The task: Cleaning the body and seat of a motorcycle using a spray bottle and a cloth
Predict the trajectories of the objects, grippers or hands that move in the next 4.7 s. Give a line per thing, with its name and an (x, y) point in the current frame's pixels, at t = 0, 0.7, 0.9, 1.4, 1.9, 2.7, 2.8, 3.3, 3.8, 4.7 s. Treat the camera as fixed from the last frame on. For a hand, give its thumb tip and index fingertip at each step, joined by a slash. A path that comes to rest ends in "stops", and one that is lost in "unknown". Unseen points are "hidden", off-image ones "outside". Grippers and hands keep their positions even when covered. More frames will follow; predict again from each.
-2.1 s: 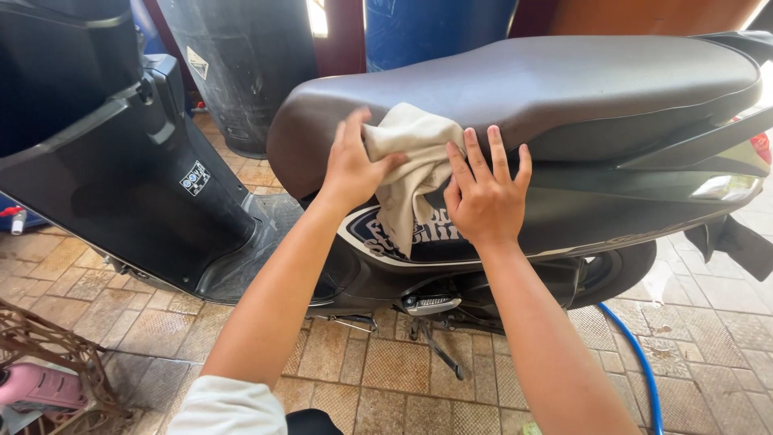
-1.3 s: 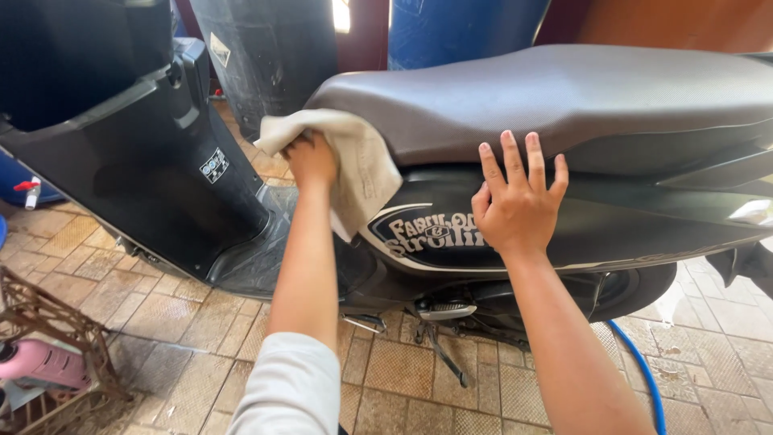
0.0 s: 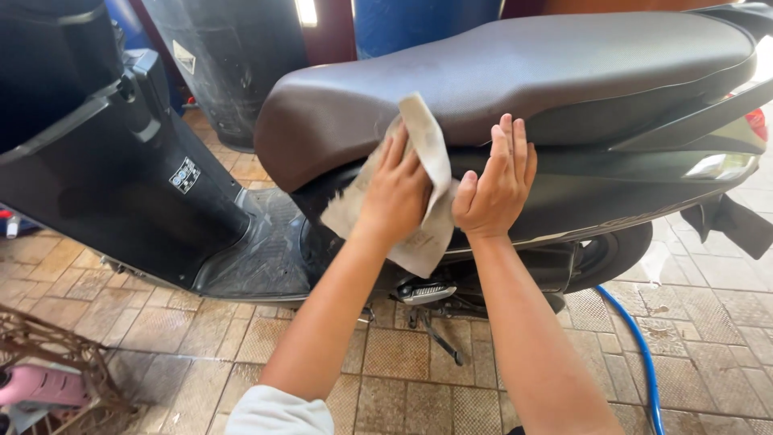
beige cleaning cloth: (417, 193) (336, 240) (363, 218) (337, 269) (325, 236) (322, 271) (310, 270) (305, 256) (287, 242) (315, 240)
left hand: (429, 178)/(433, 145) (331, 214)/(312, 205) (374, 203)/(349, 189) (341, 242)/(318, 241) (334, 245)/(313, 244) (298, 234)/(295, 232) (301, 244)/(299, 240) (271, 235)/(300, 237) (246, 198)/(270, 204) (345, 204)/(335, 187)
right hand: (471, 171)/(495, 124) (449, 177)/(473, 134) (419, 187)/(431, 147) (374, 207)/(376, 164) (371, 209)/(375, 166) (372, 205)/(375, 168) (372, 205)/(375, 165) (371, 204)/(375, 165) (368, 201)/(371, 163) (389, 197)/(386, 163)

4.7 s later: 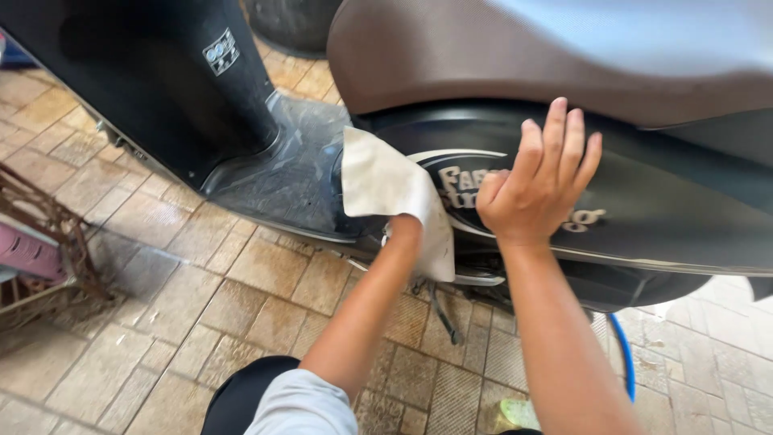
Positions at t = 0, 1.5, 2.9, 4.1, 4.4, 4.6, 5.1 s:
beige cleaning cloth: (393, 191) (647, 199) (655, 173) (632, 109) (715, 73) (704, 67) (666, 64)
left hand: (445, 160)/(433, 135) (644, 156)/(662, 141) (614, 184)/(664, 143) (661, 13)/outside (610, 39)/outside (605, 32)/(582, 8) (592, 20)/outside
right hand: (510, 168)/(526, 125) (716, 199)/(758, 158) (663, 193)/(723, 155) (757, 61)/(752, 61) outside (681, 26)/(732, 27) (642, 57)/(684, 35)

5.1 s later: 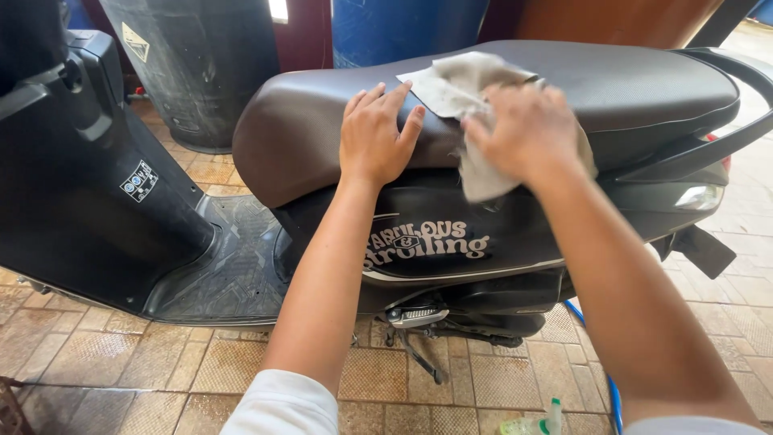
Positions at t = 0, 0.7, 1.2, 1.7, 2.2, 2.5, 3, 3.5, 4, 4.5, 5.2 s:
beige cleaning cloth: (489, 118) (458, 187) (504, 190) (501, 269) (462, 292) (440, 196) (445, 110) (421, 116) (405, 113) (368, 90) (371, 108)
left hand: (419, 105)/(403, 82) (425, 121)/(411, 87) (488, 198)/(491, 177) (508, 198)/(540, 188) (396, 212)/(412, 216) (360, 96)/(366, 78) (451, 79)/(408, 79) (419, 125)/(405, 89) (396, 130)/(389, 89) (348, 99)/(346, 68) (386, 141)/(372, 122)
right hand: (469, 118)/(495, 94) (451, 218)/(478, 185) (506, 218)/(515, 193) (547, 218)/(541, 213) (545, 232)/(538, 227) (522, 97)/(526, 86) (496, 85)/(497, 66) (480, 96)/(489, 74) (483, 100)/(495, 82) (473, 102)/(488, 93) (472, 102)/(485, 95)

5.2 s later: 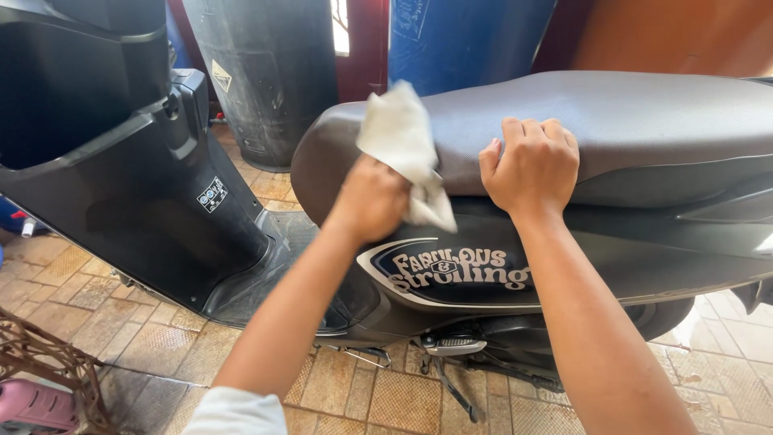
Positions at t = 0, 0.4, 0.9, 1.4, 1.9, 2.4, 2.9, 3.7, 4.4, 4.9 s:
beige cleaning cloth: (402, 147) (429, 138) (439, 140) (482, 185) (521, 153) (541, 131) (531, 114) (508, 197) (540, 239) (583, 240)
left hand: (414, 177)/(403, 160) (443, 123)/(421, 130) (456, 129)/(427, 133) (485, 188)/(482, 174) (529, 140)/(514, 156) (556, 109)/(554, 98) (563, 88)/(560, 94) (482, 208)/(486, 140) (499, 230)/(470, 188) (518, 255)/(498, 211)
right hand: (497, 142)/(511, 135) (500, 143)/(512, 136) (502, 150)/(517, 126) (566, 146)/(569, 122) (618, 177)/(641, 134) (622, 184)/(653, 135) (630, 192)/(663, 148) (551, 223)/(559, 220) (603, 226)/(628, 208) (543, 231)/(568, 216)

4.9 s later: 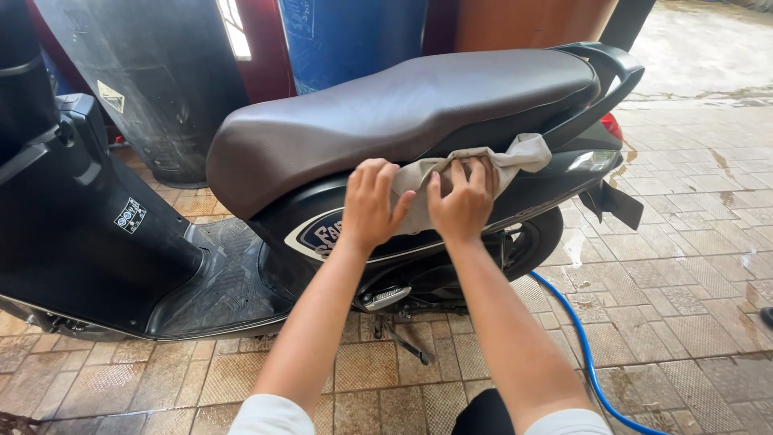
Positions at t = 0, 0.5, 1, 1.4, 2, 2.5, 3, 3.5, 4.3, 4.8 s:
beige cleaning cloth: (465, 178) (483, 187) (555, 172) (583, 153) (599, 140) (561, 117) (491, 85) (481, 85) (504, 77) (556, 68)
left hand: (416, 194)/(397, 164) (431, 212)/(415, 172) (479, 209)/(469, 172) (511, 196)/(504, 156) (517, 187)/(504, 148) (437, 160)/(419, 130) (386, 154)/(360, 123) (389, 156)/(366, 124) (392, 153)/(372, 119) (439, 143)/(417, 109)
right hand: (436, 176)/(452, 161) (435, 185)/(456, 165) (514, 179)/(537, 158) (572, 156)/(595, 130) (585, 129)/(588, 114) (542, 108)/(555, 79) (452, 87)/(450, 89) (446, 86)/(450, 79) (477, 74)/(485, 63) (535, 67)/(557, 59)

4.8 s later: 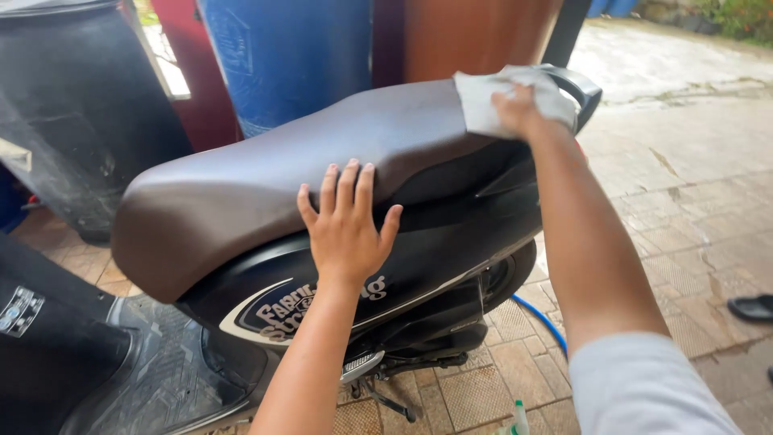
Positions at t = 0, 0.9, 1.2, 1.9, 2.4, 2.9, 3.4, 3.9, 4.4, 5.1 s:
beige cleaning cloth: (510, 103) (467, 100) (423, 125) (372, 127) (331, 177) (317, 189) (285, 165) (291, 158) (236, 172) (209, 226)
left hand: (400, 206)/(369, 168) (399, 201)/(372, 168) (382, 200)/(355, 176) (288, 245)/(257, 206) (256, 240)/(226, 210) (235, 252)/(194, 223) (213, 256)/(175, 232) (222, 254)/(174, 240) (176, 283)/(132, 273) (200, 349)/(164, 340)
right hand: (489, 103)/(509, 93) (447, 109)/(453, 102) (388, 129)/(406, 103) (322, 137)/(337, 125) (288, 171)/(292, 157) (290, 192)/(277, 179) (249, 167)/(264, 171) (250, 161)/(244, 143) (180, 172)/(184, 151) (186, 252)/(164, 234)

